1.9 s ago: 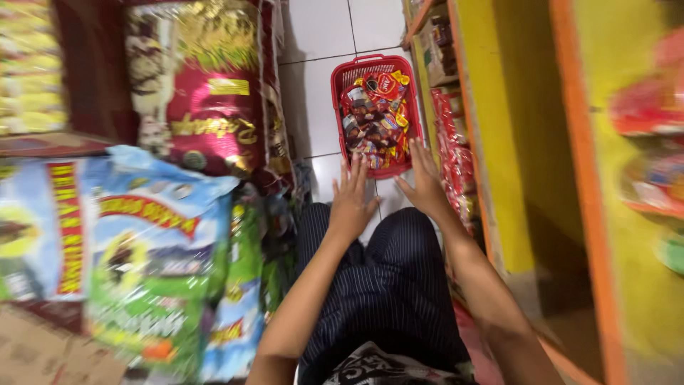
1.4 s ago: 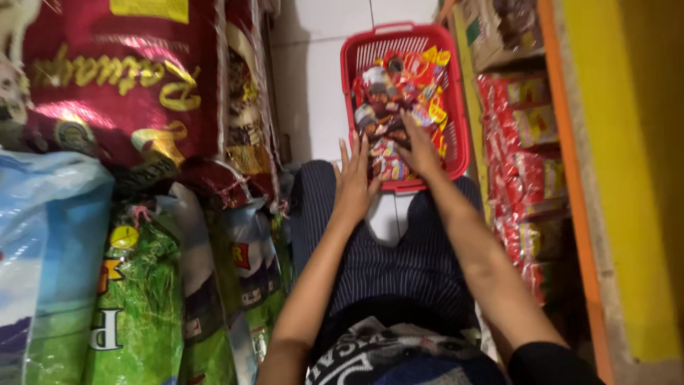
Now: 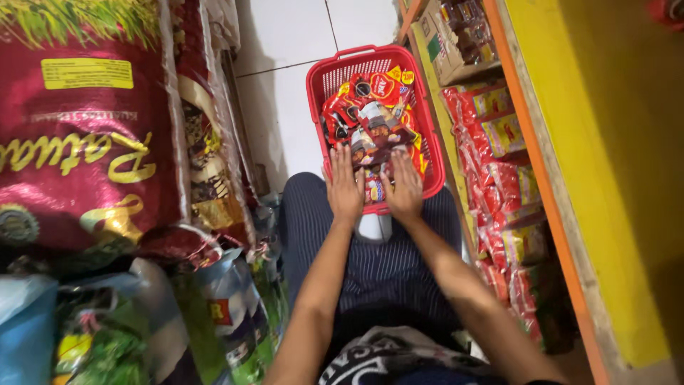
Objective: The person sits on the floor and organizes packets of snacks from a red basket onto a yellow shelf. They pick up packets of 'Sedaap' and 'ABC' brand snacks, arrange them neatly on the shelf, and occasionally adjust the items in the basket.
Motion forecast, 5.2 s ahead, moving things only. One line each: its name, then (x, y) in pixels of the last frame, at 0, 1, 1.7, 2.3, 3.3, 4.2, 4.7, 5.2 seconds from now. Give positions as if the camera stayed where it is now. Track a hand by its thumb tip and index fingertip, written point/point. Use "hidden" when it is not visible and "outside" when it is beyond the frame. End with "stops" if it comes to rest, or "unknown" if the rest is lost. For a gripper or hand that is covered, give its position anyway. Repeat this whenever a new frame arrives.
red plastic basket: (374, 128) (371, 101) (357, 87) stops
red Sedaap pouch: hidden hidden hidden (389, 69) (416, 53) outside outside outside
red Sedaap pouch: hidden hidden hidden hidden outside (414, 22) (453, 23) (442, 16)
left hand: (361, 171)/(345, 148) (345, 118)/(340, 92) (387, 35)/(382, 1) (371, 88)/(389, 39) outside outside/(419, 11) outside/(459, 8) outside/(441, 8)
right hand: (384, 175)/(398, 153) (384, 134)/(398, 113) (369, 110)/(366, 93) (396, 62)/(395, 55) (439, 38)/(439, 31) outside outside outside

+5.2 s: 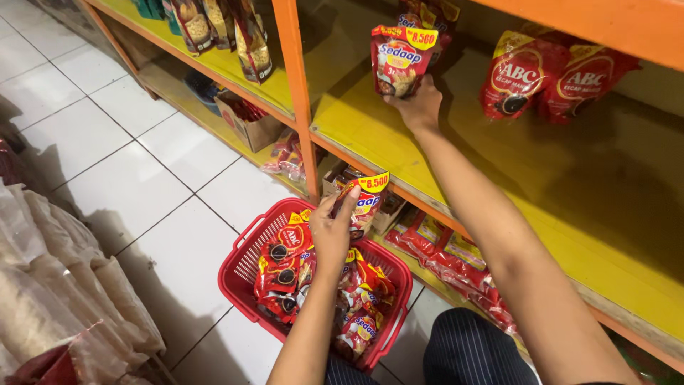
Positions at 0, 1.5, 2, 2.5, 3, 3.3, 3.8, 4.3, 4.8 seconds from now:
red Sedaap pouch: (401, 62) (420, 60) stops
red Sedaap pouch: (363, 205) (384, 93) (389, 68) hidden hidden hidden hidden hidden (399, 64)
red Sedaap pouch: hidden hidden hidden (347, 284) (358, 293) (360, 287) (307, 247) (315, 229) (322, 210)
red Sedaap pouch: hidden hidden hidden hidden (337, 337) (337, 337) (334, 328) (371, 275) (392, 168)
left hand: (356, 193)/(357, 197) (328, 203)/(331, 185) (332, 206)/(335, 198) (319, 224)/(327, 217) (360, 278)/(355, 261) (377, 304)/(365, 278) (300, 241)/(300, 228) (292, 224)/(302, 218) (305, 202)/(312, 193)
right hand: (387, 97)/(413, 80) (376, 120)/(388, 114) (380, 96)/(394, 85) (361, 212)/(361, 196) (382, 304)/(383, 302) (366, 279)/(367, 272) (368, 328)/(328, 317) (382, 240)/(374, 238) (413, 137)/(406, 134)

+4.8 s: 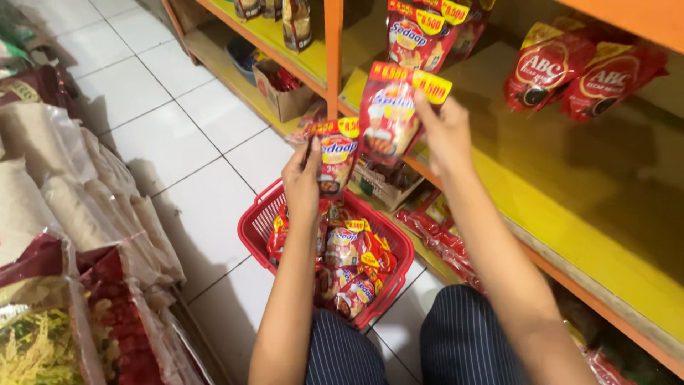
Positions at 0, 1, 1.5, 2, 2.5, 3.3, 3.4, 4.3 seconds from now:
red Sedaap pouch: (332, 156) (348, 141) (349, 142) (350, 144) (370, 46) hidden hidden hidden
red Sedaap pouch: (393, 111) (388, 44) (385, 39) stops
red Sedaap pouch: (346, 244) (346, 244) (346, 244) (346, 244) (346, 244) (346, 244) (346, 244) (339, 202)
left hand: (318, 147)/(325, 141) (328, 126)/(337, 123) (331, 126)/(341, 123) (332, 129)/(340, 127) (308, 128)/(298, 112) (326, 189)/(333, 192) (315, 194)/(322, 198) (340, 220)/(331, 195)
right hand: (419, 96)/(413, 94) (377, 78)/(403, 64) (378, 70)/(407, 56) (359, 155)/(358, 137) (377, 50)/(384, 53) (362, 174)/(367, 162) (357, 199)/(358, 189) (355, 184)/(355, 181)

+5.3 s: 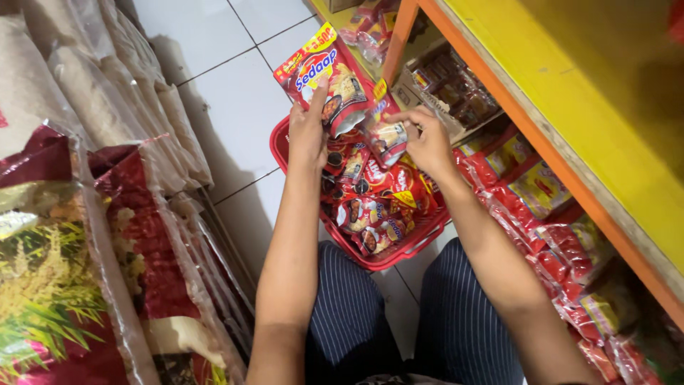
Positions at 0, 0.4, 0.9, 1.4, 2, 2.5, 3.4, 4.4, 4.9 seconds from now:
red Sedaap pouch: (325, 81) (310, 67) (400, 58) (476, 56) (438, 7) (455, 63) (428, 44) outside outside
red Sedaap pouch: (385, 126) (427, 95) (501, 59) (570, 93) outside outside outside stops
left hand: (323, 83)/(324, 76) (311, 68)/(308, 59) (406, 58)/(406, 56) (467, 46)/(463, 39) outside (442, 54)/(440, 55) (415, 35)/(419, 33) (404, 47)/(411, 32) (401, 66)/(408, 54)
right hand: (405, 123)/(390, 114) (452, 107)/(442, 94) (497, 79)/(498, 58) (533, 78)/(514, 91) outside outside outside outside outside

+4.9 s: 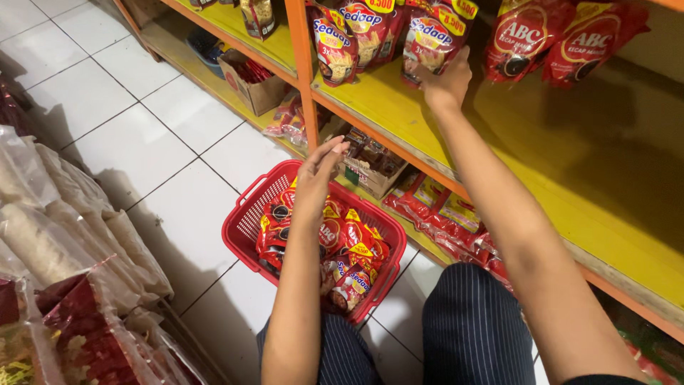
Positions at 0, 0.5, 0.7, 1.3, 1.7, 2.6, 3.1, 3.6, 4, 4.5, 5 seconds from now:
red Sedaap pouch: (352, 287) (352, 287) (352, 287) (366, 307) (348, 244) (276, 188) (286, 166) (350, 167) stops
red Sedaap pouch: (333, 272) (333, 272) (333, 272) (333, 272) (333, 272) (339, 283) (392, 157) (408, 77) (414, 70) (420, 49) (427, 41)
left hand: (336, 150)/(340, 138) (338, 156)/(340, 148) (327, 170)/(333, 162) (308, 204)/(319, 201) (355, 254)/(348, 220) (264, 184)/(269, 179) (274, 166)/(280, 163) (337, 165)/(343, 164) stops
right hand: (412, 64)/(445, 53) (410, 61)/(458, 46) (430, 89)/(475, 69) (389, 283)/(380, 276) (370, 230)/(364, 228) (354, 271)/(352, 264) (402, 129)/(404, 120) (399, 61)/(422, 20) (401, 89)/(436, 65) (400, 70)/(427, 60) (413, 58)/(441, 50)

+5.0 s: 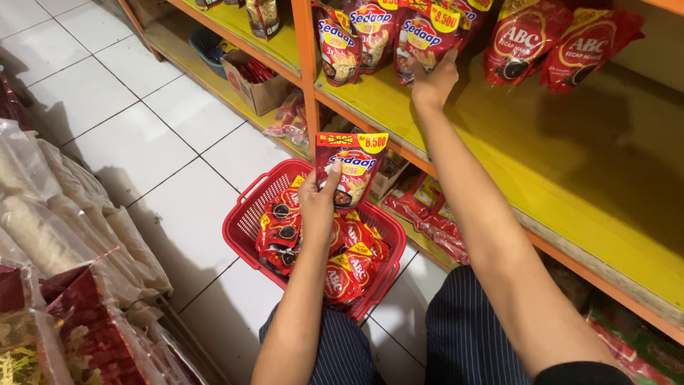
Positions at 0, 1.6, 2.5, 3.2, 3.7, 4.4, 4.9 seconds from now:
red Sedaap pouch: (348, 170) hidden hidden (407, 72) hidden hidden hidden
red Sedaap pouch: (426, 41) hidden hidden (437, 67) hidden hidden hidden
red Sedaap pouch: hidden hidden (329, 229) (352, 189) (396, 88) hidden hidden
left hand: (335, 164)/(342, 164) (327, 177)/(340, 179) (269, 184)/(274, 181) (333, 167)/(342, 165) (305, 161)/(325, 158) (282, 186)/(291, 186) (310, 201)/(310, 201)

